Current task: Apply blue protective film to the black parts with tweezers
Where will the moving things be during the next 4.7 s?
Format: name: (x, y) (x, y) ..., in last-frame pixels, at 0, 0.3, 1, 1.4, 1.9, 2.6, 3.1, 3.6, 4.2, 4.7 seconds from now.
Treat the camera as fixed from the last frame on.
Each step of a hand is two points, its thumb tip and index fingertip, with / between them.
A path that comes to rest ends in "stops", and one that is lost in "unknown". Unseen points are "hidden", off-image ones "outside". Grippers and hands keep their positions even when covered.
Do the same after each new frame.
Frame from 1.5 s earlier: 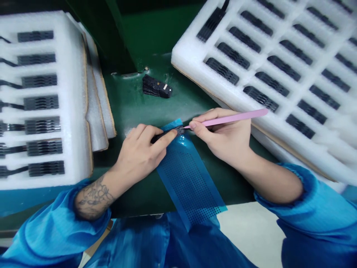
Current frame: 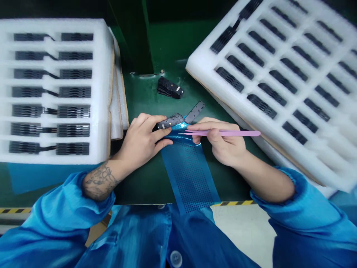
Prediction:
pink tweezers: (222, 133) (217, 133) (212, 131) (242, 141) (212, 135) (216, 129) (224, 119) stops
blue protective film sheet: (190, 171) (187, 170) (188, 176) (188, 176) (186, 176) (192, 176) (197, 178) stops
flat black plastic part: (194, 112) (195, 111) (193, 124) hidden hidden hidden hidden hidden hidden hidden
flat black plastic part: (169, 122) (171, 123) (171, 123) (173, 125) (174, 126) stops
right hand: (207, 132)/(187, 130) (189, 143)/(187, 132) (200, 125)/(201, 129) (218, 137)/(189, 124) (182, 142)/(182, 134) (184, 133)/(187, 130) (192, 121)/(195, 121) stops

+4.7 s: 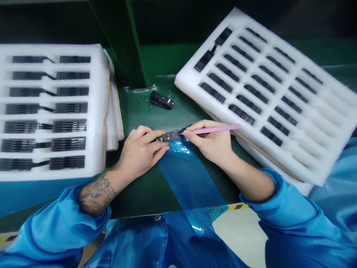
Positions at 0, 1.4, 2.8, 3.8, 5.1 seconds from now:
pink tweezers: (211, 130) (209, 132) (231, 137) (202, 135) (205, 154)
flat black plastic part: (169, 136) (170, 136) (184, 133) (187, 125) (187, 122)
left hand: (166, 147)/(168, 144) (170, 148)/(164, 140) (176, 143)/(172, 136) (161, 130)/(163, 129) (167, 146)/(167, 134)
right hand: (183, 132)/(186, 132) (183, 133)/(184, 133) (200, 131)/(194, 127) (198, 130)/(197, 131) (187, 154)/(200, 154)

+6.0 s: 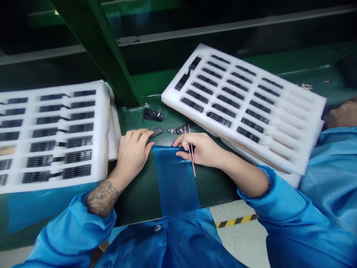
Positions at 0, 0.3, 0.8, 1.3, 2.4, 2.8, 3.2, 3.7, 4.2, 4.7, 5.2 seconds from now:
pink tweezers: (191, 151) (194, 149) (185, 156) (190, 155) (189, 143) (186, 141) (188, 140) (188, 140) (192, 135) (196, 131) (193, 132)
blue protective film sheet: (177, 182) (182, 174) (180, 183) (182, 185) (177, 182) (177, 183) (179, 184) (179, 184) (187, 186) stops
flat black plastic part: (155, 132) (152, 130) (158, 140) (161, 139) (158, 140) (160, 141) (161, 142) (161, 141) (161, 142) (163, 146) (165, 144)
left hand: (151, 141)/(151, 133) (147, 141)/(149, 135) (158, 151)/(160, 142) (162, 154)/(162, 145) (163, 150)/(163, 143) (165, 153)/(164, 147) (167, 155)/(165, 148) (166, 155)/(165, 148) (168, 157)/(165, 148) (161, 153)/(165, 152) (162, 153)/(165, 150)
right hand: (178, 155)/(190, 152) (179, 152)/(190, 154) (175, 168)/(182, 156) (174, 167)/(180, 155) (169, 152)/(169, 144) (168, 153)/(170, 145) (167, 150)/(170, 146) (167, 150)/(169, 147) (169, 141)/(173, 142) (175, 135)/(179, 137) (171, 139)/(177, 140)

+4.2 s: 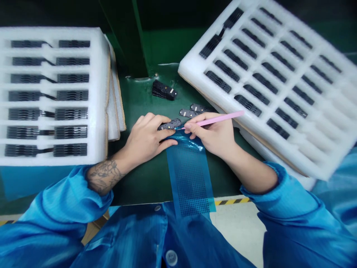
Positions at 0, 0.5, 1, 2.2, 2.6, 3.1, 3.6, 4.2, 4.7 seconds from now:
pink tweezers: (212, 121) (220, 116) (214, 117) (210, 119) (191, 135) (204, 124) (205, 121) (214, 124) (211, 131)
flat black plastic part: (170, 125) (172, 130) (174, 128) (173, 126) (177, 127) (188, 112) (188, 114) (191, 122) (191, 119)
left hand: (176, 143)/(173, 132) (169, 137)/(173, 137) (170, 138)/(173, 134) (170, 137)/(179, 128) (170, 137)/(171, 134) (171, 136)/(170, 134) (171, 137)/(171, 133) stops
right hand: (183, 125)/(186, 126) (191, 118)/(195, 121) (185, 123)/(190, 124) (184, 122)/(188, 124) (180, 135)/(177, 136) (199, 118)/(196, 118) (206, 115)/(201, 116) (216, 116)/(213, 121) (196, 127)/(204, 129)

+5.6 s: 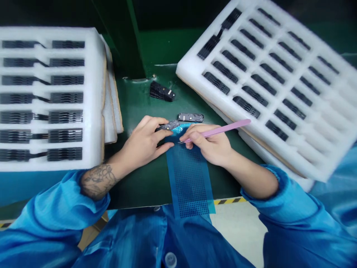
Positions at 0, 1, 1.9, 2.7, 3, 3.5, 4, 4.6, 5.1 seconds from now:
pink tweezers: (215, 132) (203, 129) (207, 123) (209, 121) (207, 123) (207, 123) (210, 120) (208, 119) (205, 120)
blue protective film sheet: (190, 173) (187, 173) (182, 170) (177, 169) (177, 170) (177, 171) (187, 169) stops
left hand: (171, 144)/(172, 134) (173, 142)/(173, 131) (172, 136)/(171, 132) (172, 134)/(172, 128) (172, 133)/(171, 129) (173, 134)/(172, 129) (168, 134)/(170, 131) (167, 135)/(166, 128) (168, 135)/(167, 129)
right hand: (190, 133)/(181, 143) (180, 144)/(181, 139) (180, 134)/(184, 130) (181, 133)/(185, 127) (179, 133)/(183, 128) (178, 134)/(182, 130) (182, 130)/(186, 127) (181, 124)/(184, 121) (180, 123)/(181, 123)

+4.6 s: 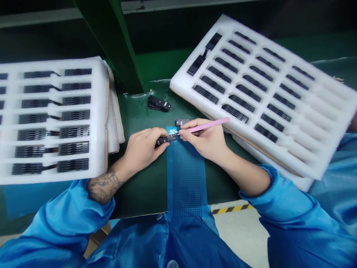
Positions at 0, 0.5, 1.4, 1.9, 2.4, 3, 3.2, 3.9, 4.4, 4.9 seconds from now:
pink tweezers: (202, 127) (199, 127) (187, 148) (203, 131) (195, 142) (190, 141) (192, 141) (213, 135) (207, 131) (209, 130)
blue protective film sheet: (187, 173) (187, 173) (187, 173) (187, 173) (190, 173) (188, 180) (188, 180) (206, 188) (191, 177) (191, 176)
flat black plastic part: (167, 139) (167, 139) (170, 141) (186, 119) (189, 117) stops
flat black plastic part: hidden hidden hidden (170, 135) (163, 127) (162, 129) (164, 129) (167, 132) (167, 137) (170, 138)
left hand: (167, 143)/(165, 136) (167, 143)/(166, 137) (169, 146)/(168, 141) (164, 142)/(164, 139) (166, 140)/(166, 127) (168, 142)/(169, 131) (167, 141)/(168, 134) (168, 140)/(170, 135) (174, 147)/(172, 141) (175, 147)/(172, 144)
right hand: (178, 132)/(181, 129) (177, 131)/(178, 131) (174, 148)/(172, 146) (198, 124)/(194, 123) (180, 154)/(183, 140) (180, 157)/(181, 141) (181, 157)/(184, 141) (197, 139)/(185, 137) (187, 144)/(188, 136) (185, 139)/(189, 134)

